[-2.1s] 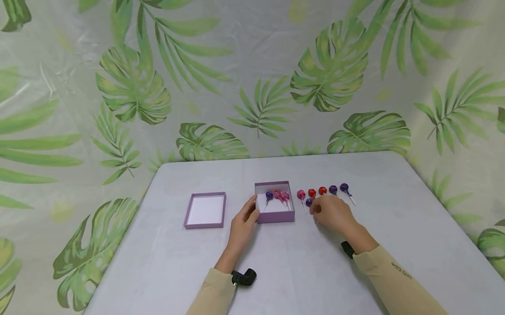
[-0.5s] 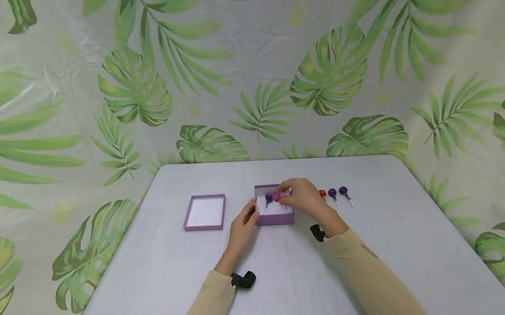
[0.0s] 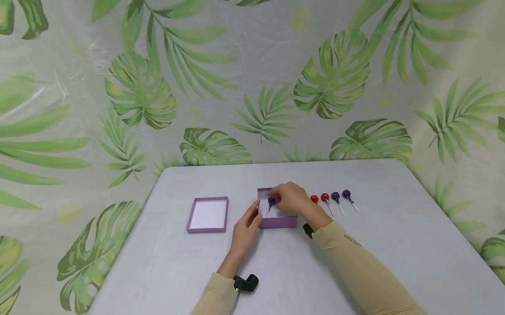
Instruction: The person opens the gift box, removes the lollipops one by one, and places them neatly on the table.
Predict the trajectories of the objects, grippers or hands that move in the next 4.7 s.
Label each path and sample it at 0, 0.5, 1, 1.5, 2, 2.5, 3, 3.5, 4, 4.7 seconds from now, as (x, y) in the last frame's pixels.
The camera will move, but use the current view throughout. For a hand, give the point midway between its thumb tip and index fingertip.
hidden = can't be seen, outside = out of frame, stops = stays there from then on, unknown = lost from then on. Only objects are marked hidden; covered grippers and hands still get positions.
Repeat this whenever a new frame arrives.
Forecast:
purple lollipop: (271, 202) (266, 209) (266, 208) (264, 208) (268, 201) (278, 190) (289, 188) (308, 191) (321, 196) (321, 204)
right hand: (275, 199) (271, 203) (270, 202) (267, 205) (270, 198) (278, 189) (290, 187) (309, 189) (322, 194) (324, 201)

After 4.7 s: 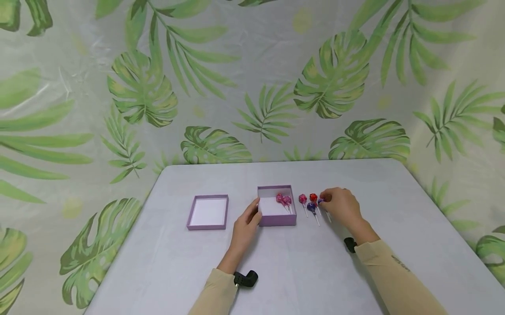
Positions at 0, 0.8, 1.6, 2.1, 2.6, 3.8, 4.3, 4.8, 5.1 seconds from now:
right hand: (323, 200) (326, 202) (329, 207) (329, 208) (334, 207) (294, 192) (281, 199) (282, 201) (282, 206)

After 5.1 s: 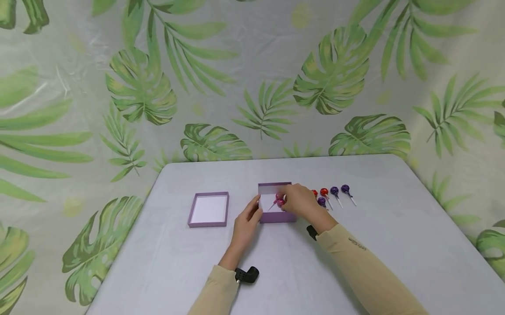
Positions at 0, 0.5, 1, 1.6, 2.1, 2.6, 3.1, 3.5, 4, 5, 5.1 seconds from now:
pink lollipop: (280, 203) (279, 204) (279, 204) (276, 200) (279, 192) (293, 185) (315, 185) (331, 188) (336, 196) (337, 202) (337, 202)
right hand: (282, 203) (283, 203) (283, 204) (279, 200) (282, 193) (295, 186) (317, 184) (332, 188) (338, 195) (338, 201) (338, 200)

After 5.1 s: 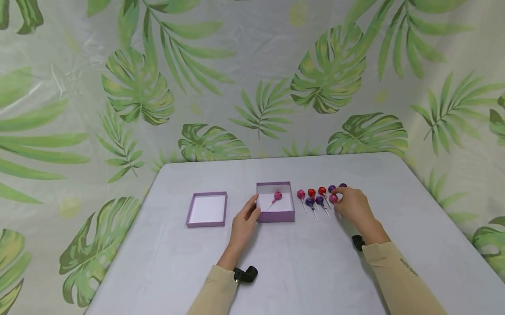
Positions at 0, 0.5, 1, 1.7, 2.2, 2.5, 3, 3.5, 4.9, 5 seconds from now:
pink lollipop: (277, 196) (277, 196) (277, 196) (277, 196) (277, 196) (276, 198) (275, 202) (274, 206) (274, 200) (273, 198)
right hand: (336, 199) (336, 199) (317, 189) (286, 191) (280, 195) (279, 196) (280, 200) (278, 203) (276, 199) (275, 197)

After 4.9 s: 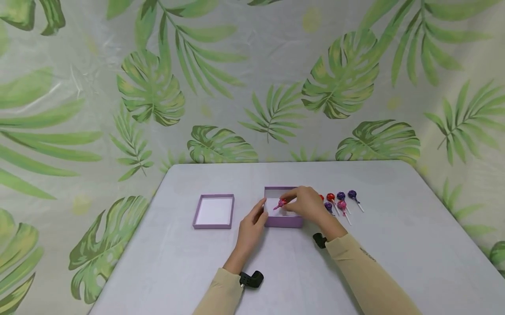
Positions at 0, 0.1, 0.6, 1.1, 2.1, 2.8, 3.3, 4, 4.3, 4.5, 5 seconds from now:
pink lollipop: (282, 204) (282, 202) (277, 194) (282, 186) (325, 186) (346, 192) (353, 198) (353, 205) stops
right hand: (284, 203) (283, 201) (278, 192) (283, 184) (325, 184) (346, 188) (352, 196) (352, 203) (356, 206) stops

